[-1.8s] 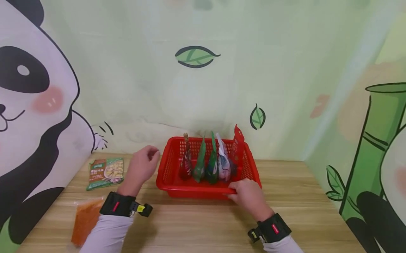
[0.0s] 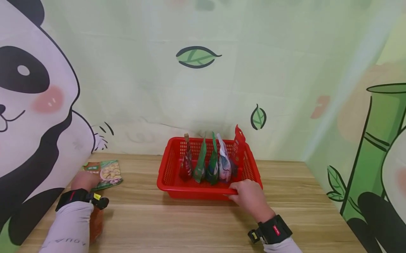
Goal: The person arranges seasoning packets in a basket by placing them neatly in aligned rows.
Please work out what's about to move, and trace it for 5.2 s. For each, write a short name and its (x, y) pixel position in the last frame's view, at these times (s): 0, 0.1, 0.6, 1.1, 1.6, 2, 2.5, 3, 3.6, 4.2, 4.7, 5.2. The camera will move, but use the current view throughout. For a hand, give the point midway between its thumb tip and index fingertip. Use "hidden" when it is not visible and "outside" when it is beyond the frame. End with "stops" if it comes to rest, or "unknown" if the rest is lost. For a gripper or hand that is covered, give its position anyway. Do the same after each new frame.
green and brown soup mix packet: (103, 174) (103, 175) (107, 174) (118, 152) (142, 146) (169, 151) (193, 164) (206, 171) (207, 175) (210, 171) (205, 168) (198, 168)
left hand: (101, 175) (100, 174) (105, 174) (120, 155) (143, 149) (165, 155) (186, 166) (197, 173) (198, 176) (191, 167) (210, 169) (203, 166)
right hand: (223, 188) (223, 188) (223, 188) (223, 188) (223, 188) (222, 189) (219, 186) (219, 177) (207, 181) (207, 175) (204, 177) (194, 181)

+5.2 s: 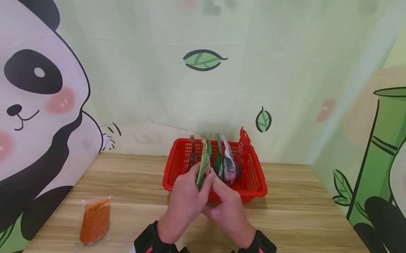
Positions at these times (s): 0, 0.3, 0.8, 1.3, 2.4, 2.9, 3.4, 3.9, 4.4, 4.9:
green and brown soup mix packet: (204, 169) (201, 169) (189, 169) (187, 170) (180, 153) (182, 154) (184, 158) (186, 161) stops
left hand: (209, 166) (202, 166) (189, 164) (186, 164) (180, 148) (182, 148) (184, 151) (185, 156) (187, 160) (187, 162)
right hand: (199, 181) (198, 184) (218, 185) (223, 192) (227, 190) stops

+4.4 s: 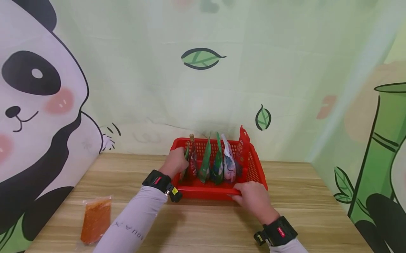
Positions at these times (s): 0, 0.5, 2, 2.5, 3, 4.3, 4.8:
clear pouch of orange spice: (96, 221) (96, 221) hidden hidden (103, 215) (148, 191) (165, 186)

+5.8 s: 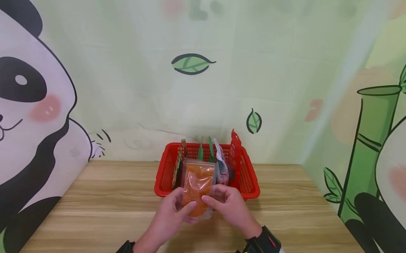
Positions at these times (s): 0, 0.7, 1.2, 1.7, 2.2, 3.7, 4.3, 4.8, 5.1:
clear pouch of orange spice: (198, 189) (203, 189) (208, 184) (207, 179) (204, 179) (181, 166) (171, 162) (169, 160) (167, 154)
left hand: (195, 191) (197, 193) (191, 184) (204, 177) (211, 176) (184, 174) (173, 165) (169, 156) (168, 151)
right hand: (201, 188) (199, 188) (204, 183) (205, 185) (203, 186) (210, 190) (217, 196) (218, 193) (218, 193)

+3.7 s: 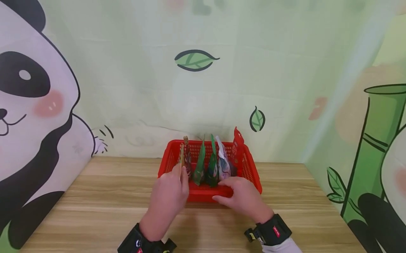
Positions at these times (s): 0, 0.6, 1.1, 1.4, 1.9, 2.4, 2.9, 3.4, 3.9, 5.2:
clear pouch of orange spice: (183, 164) (173, 159) (171, 157) (170, 151) (173, 157) (176, 159) hidden hidden hidden hidden
left hand: (186, 171) (175, 163) (171, 153) (170, 148) (172, 145) (175, 149) (177, 153) (177, 158) (177, 159) unknown
right hand: (212, 188) (219, 194) stops

